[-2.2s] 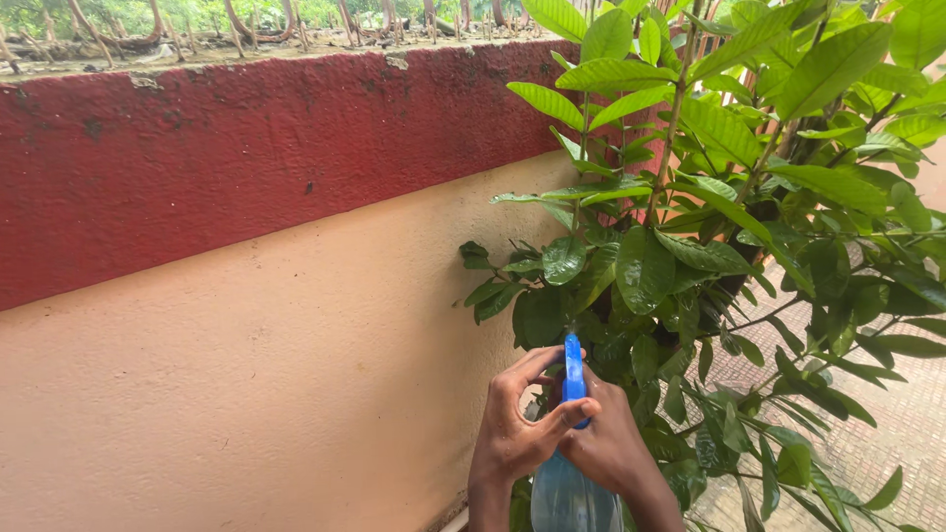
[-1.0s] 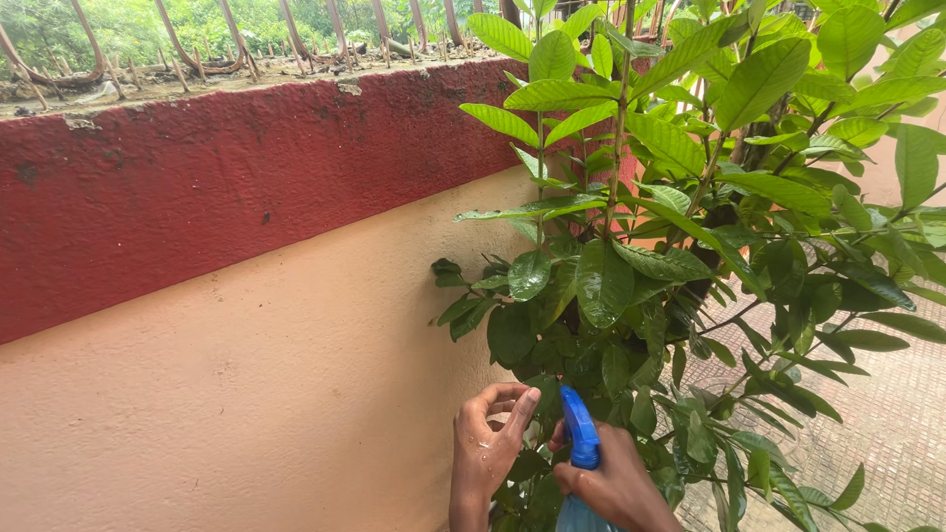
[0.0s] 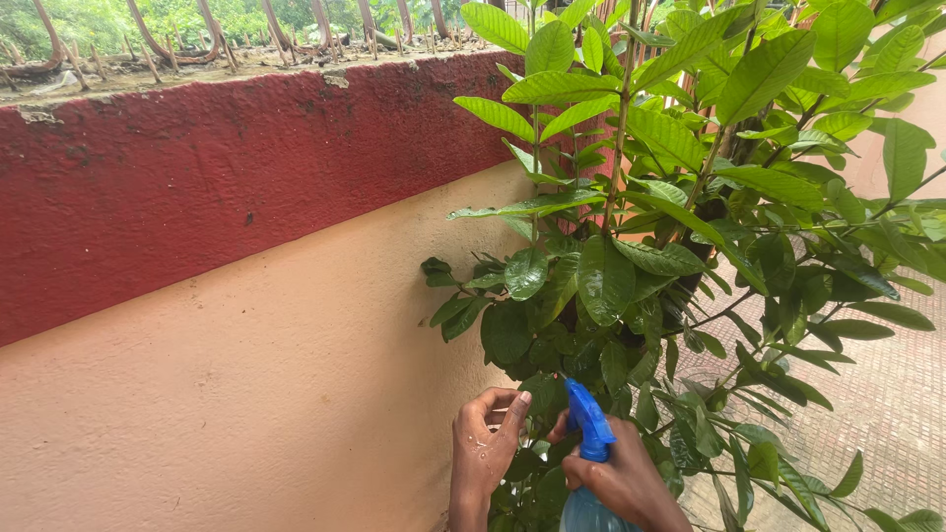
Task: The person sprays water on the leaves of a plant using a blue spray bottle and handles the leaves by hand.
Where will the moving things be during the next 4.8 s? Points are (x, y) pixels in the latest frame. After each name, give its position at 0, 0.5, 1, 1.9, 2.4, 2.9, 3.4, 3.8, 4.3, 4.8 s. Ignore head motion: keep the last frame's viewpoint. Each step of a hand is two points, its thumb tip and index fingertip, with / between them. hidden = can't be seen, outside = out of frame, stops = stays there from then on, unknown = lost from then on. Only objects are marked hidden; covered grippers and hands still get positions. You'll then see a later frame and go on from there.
blue spray bottle: (594, 499) (577, 500) (602, 495) (642, 482) (585, 461) (538, 438) (516, 427) (530, 424) (554, 406) (581, 340)
left hand: (525, 393)/(521, 400) (506, 398)/(503, 403) (516, 401)/(514, 407) (512, 376)/(513, 382) (490, 358)/(489, 362) (476, 337)/(476, 341) (469, 327)/(472, 331) (470, 327)/(471, 330) (486, 297)/(487, 299) (528, 200)/(528, 205)
right hand: (570, 466)/(558, 440) (554, 466)/(541, 441) (579, 461)/(564, 428) (616, 443)/(600, 407) (564, 431)/(557, 399) (524, 408)/(525, 385) (506, 399)/(506, 372) (521, 396)/(523, 373) (546, 377)/(547, 339) (577, 297)/(572, 267)

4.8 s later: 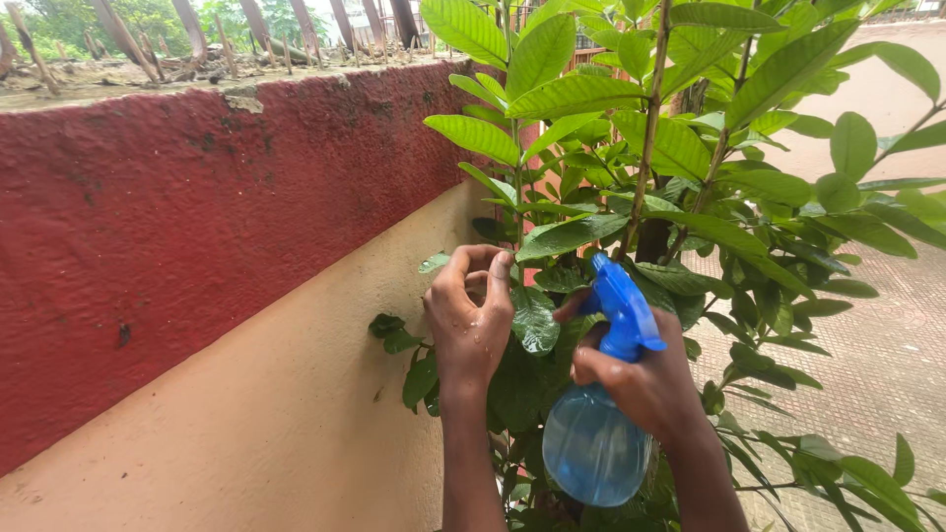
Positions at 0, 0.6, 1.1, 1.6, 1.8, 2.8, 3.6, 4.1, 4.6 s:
blue spray bottle: (603, 402) (639, 397) (671, 431) (717, 406) (724, 384) (804, 312) (835, 267) (842, 287) (866, 294)
left hand: (504, 252)/(498, 256) (539, 236)/(529, 241) (595, 273)/(555, 248) (581, 257)/(551, 239) (632, 219)/(607, 206) (631, 145)/(628, 166) (597, 153)/(599, 165) (592, 153)/(589, 167) (584, 153)/(580, 169)
right hand: (584, 353)/(565, 319) (611, 355)/(593, 316) (631, 387)/(611, 349) (686, 360)/(668, 320) (699, 342)/(680, 300) (762, 280)/(717, 242) (802, 225)/(733, 158) (805, 253)/(744, 214) (823, 267)/(771, 239)

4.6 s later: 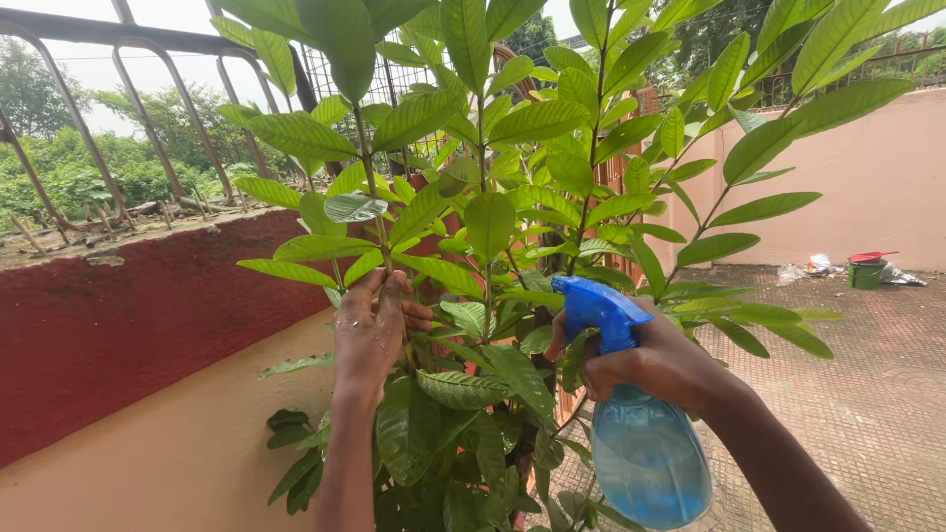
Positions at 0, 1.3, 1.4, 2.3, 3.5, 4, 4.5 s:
blue spray bottle: (640, 409) (600, 376) (599, 371) (646, 366) (704, 241) (698, 257) (741, 259)
left hand: (397, 272)/(409, 281) (396, 266)/(407, 284) (398, 266)/(409, 284) (391, 293)/(401, 308) (465, 121)/(417, 125) (488, 120)/(451, 126) (466, 120)/(461, 120)
right hand: (595, 380)/(559, 349) (567, 357)/(532, 331) (561, 351)/(524, 320) (611, 353)/(570, 313) (684, 202)/(647, 175) (670, 225)/(635, 195) (710, 217)/(673, 137)

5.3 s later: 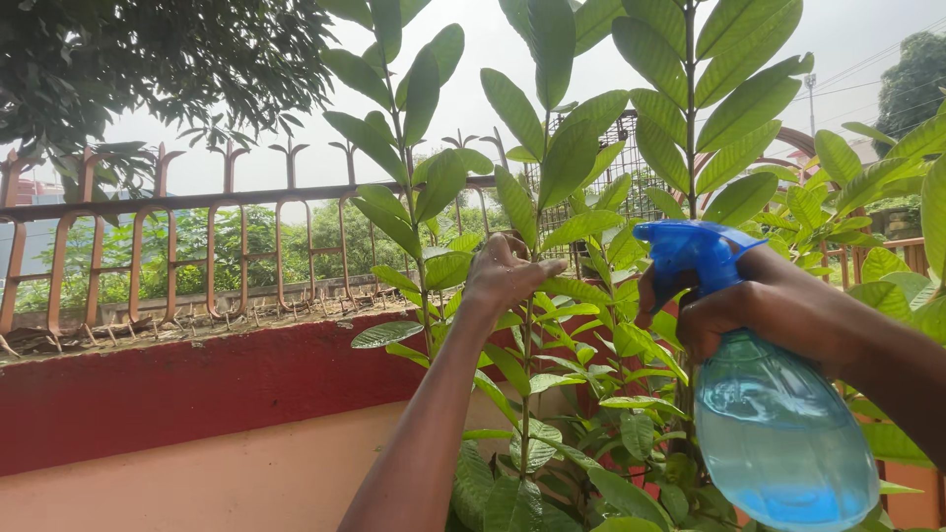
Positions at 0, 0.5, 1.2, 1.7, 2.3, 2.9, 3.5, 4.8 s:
blue spray bottle: (758, 383) (781, 417) (776, 405) (654, 372) (584, 315) (576, 320) (553, 317) (564, 305)
left hand: (558, 267)/(523, 258) (543, 287)/(519, 250) (556, 254)/(532, 264) (428, 224)/(392, 248) (394, 225)/(384, 214) (394, 221)/(392, 206) (387, 216)/(380, 189) (444, 212)/(451, 153)
right hand: (701, 332)/(660, 300) (696, 360)/(669, 346) (708, 350)/(680, 305) (592, 316)/(564, 293) (525, 272)/(506, 261) (519, 275)/(506, 266) (489, 266)/(489, 260) (504, 253)/(506, 249)

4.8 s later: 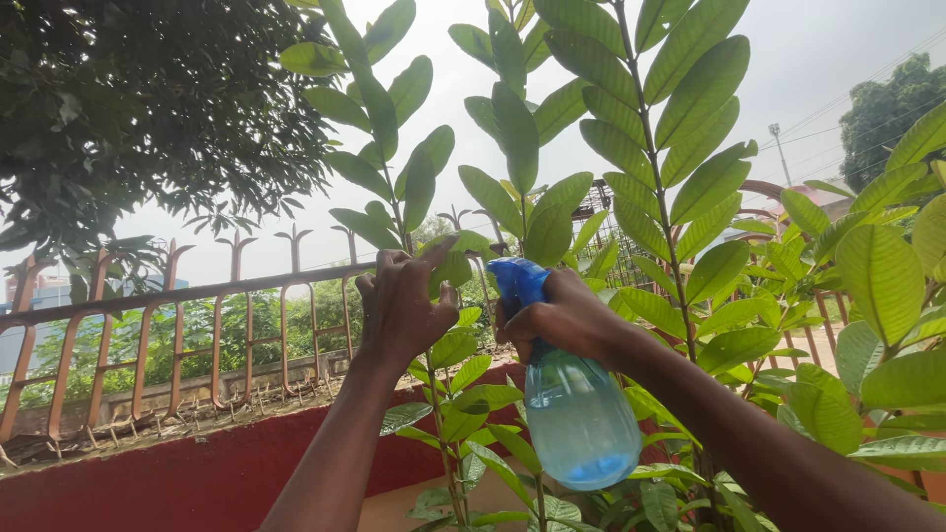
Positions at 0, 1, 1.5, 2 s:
blue spray bottle: (568, 381) (562, 408) (615, 409) (620, 423)
left hand: (446, 294)/(451, 239) (443, 350)/(405, 312) (430, 352)/(466, 317) (427, 383)/(428, 379)
right hand: (508, 333)/(508, 329) (497, 376)/(481, 367) (548, 381)/(535, 373) (559, 407)/(537, 397)

